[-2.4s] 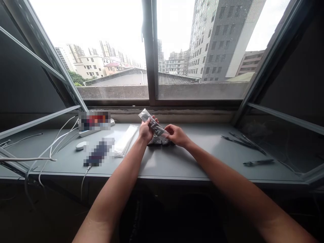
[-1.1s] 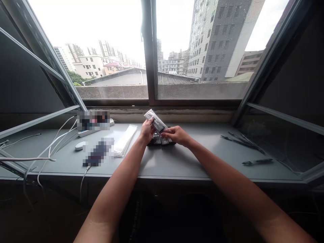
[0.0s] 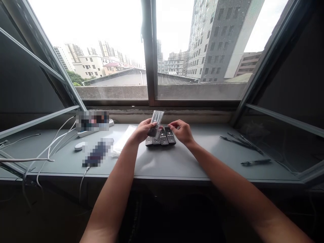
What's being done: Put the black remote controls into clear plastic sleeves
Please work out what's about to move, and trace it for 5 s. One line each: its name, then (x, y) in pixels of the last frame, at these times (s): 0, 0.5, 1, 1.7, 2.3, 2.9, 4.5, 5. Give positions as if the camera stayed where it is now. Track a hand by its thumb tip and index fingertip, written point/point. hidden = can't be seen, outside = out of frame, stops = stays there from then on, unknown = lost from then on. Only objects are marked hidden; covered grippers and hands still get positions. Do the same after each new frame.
black remote in clear sleeve: (155, 124) (135, 131) (142, 135) (141, 139) (141, 142) stops
clear plastic sleeve: hidden hidden hidden hidden (130, 135) (142, 117) (141, 122) (146, 120)
left hand: (157, 123)/(158, 120) (138, 131)/(135, 122) (144, 136)/(144, 128) (156, 124)/(157, 123) (143, 129)/(139, 134) (141, 118)/(143, 117) (143, 113)/(143, 112) (144, 110)/(142, 109)
right hand: (169, 125)/(169, 127) (167, 127)/(167, 129) (169, 132)/(169, 130) (168, 133)/(168, 129) (167, 134)/(168, 131) (169, 133)/(169, 129) (171, 209)/(167, 213) (159, 127)/(163, 115)

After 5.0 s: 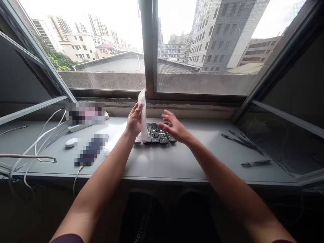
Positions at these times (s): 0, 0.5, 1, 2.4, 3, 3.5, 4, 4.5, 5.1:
clear plastic sleeve: (143, 116) (147, 119) (149, 114) (149, 120) (150, 120) (148, 117) (142, 115) (143, 116) (144, 117)
left hand: (141, 104)/(139, 102) (142, 110)/(140, 108) (141, 111)/(140, 109) (142, 111)/(145, 111) (145, 110)/(146, 110) (132, 105)/(142, 108) (142, 113)/(142, 114) (147, 116)/(145, 114) (150, 118)/(149, 115)
right hand: (158, 126)/(162, 111) (154, 130)/(156, 122) (159, 126)/(161, 122) unknown

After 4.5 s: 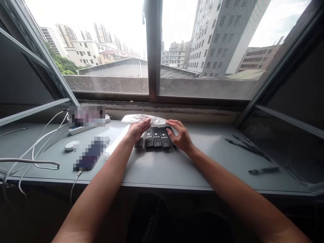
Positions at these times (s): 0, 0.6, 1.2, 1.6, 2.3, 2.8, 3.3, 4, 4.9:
black remote control: (173, 139) (173, 139) (173, 139) (173, 139) (173, 139) (173, 139) (173, 137) (177, 123) (177, 124)
left hand: (150, 119)/(148, 118) (154, 122)/(152, 119) (150, 117)/(152, 117) (138, 113)/(142, 114) (123, 112)/(133, 114) (142, 114)/(142, 113) (134, 113)/(134, 113) stops
right hand: (169, 129)/(165, 123) (163, 134)/(160, 125) (162, 137)/(157, 126) (163, 137)/(157, 126) (163, 136)/(157, 126) (172, 123)/(167, 124) (170, 134)/(171, 129) (180, 120)/(175, 121) (178, 121)/(173, 121)

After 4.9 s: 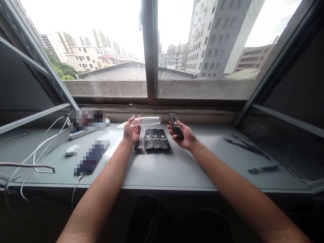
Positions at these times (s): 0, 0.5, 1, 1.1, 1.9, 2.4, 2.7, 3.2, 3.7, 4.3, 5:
black remote control: (176, 126) (174, 127) (164, 127) (167, 124) (164, 128) (161, 126) (159, 125) (151, 123) (150, 122) (141, 117) (146, 119)
left hand: (135, 117)/(134, 118) (135, 116)/(134, 117) (132, 117)/(133, 117) (131, 117)/(133, 117) (150, 120)/(147, 119) (149, 122)/(146, 118) (151, 122)/(149, 120) (148, 120)/(145, 120) (154, 124)/(153, 123) (153, 124)/(152, 122) (157, 127)/(156, 124)
right hand: (177, 122)/(172, 123) (174, 124)/(173, 124) (168, 131)/(164, 121) (169, 130)/(166, 119) (166, 134)/(165, 120) (167, 134)/(166, 123) (166, 134)/(166, 125) (166, 134)/(164, 127) (164, 136)/(162, 123) (164, 133)/(164, 122) (163, 134)/(162, 128)

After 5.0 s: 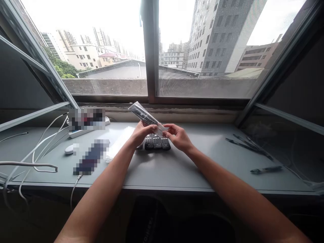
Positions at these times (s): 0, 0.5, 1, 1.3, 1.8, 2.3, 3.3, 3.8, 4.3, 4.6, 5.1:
clear plastic sleeve: (147, 119) (148, 123) (154, 123) (154, 124) (155, 123) (157, 126) (162, 123) (172, 133) (171, 135) (168, 129) (168, 129)
black remote control: (146, 117) (148, 123) (154, 124) (154, 126) (156, 125) (158, 127) (162, 124) (172, 134) (172, 136) (168, 129) (168, 129)
black remote control: (165, 142) (165, 142) (165, 142) (165, 142) (165, 142) (165, 142) (165, 142) (165, 142) (165, 142) (165, 138) (166, 132)
left hand: (157, 126)/(156, 123) (146, 117)/(147, 116) (155, 120)/(157, 117) (153, 119)/(159, 121) (156, 123)/(164, 126) (159, 127)/(164, 127) (153, 121)/(155, 119) (137, 117)/(139, 118) (145, 125)/(145, 126) stops
right hand: (163, 133)/(163, 127) (162, 132)/(162, 129) (158, 141)/(161, 145) (158, 142)/(159, 143) (163, 136)/(161, 140) (167, 129)/(164, 127) (167, 128)/(168, 118) (173, 135)/(173, 128) (165, 139)/(167, 132) (162, 156)/(158, 141) (163, 135)/(160, 131)

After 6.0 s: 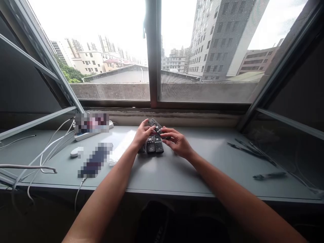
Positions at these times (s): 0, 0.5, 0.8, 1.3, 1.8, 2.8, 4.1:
black remote control: (158, 129) (165, 135) (167, 138) (165, 141) stops
clear plastic sleeve: hidden hidden (125, 141) (130, 134) (144, 130) (152, 132) (147, 125)
left hand: (156, 126)/(150, 120) (151, 127)/(152, 126) (143, 129)/(141, 136) (140, 127)/(137, 121) (149, 121)/(148, 119) (141, 119)/(140, 118) (152, 126)/(153, 124)
right hand: (163, 141)/(160, 137) (166, 142)/(162, 134) (165, 143)/(163, 137) (163, 141)/(163, 139) (164, 139)/(163, 136) (160, 144)/(160, 143) (168, 134)/(164, 130)

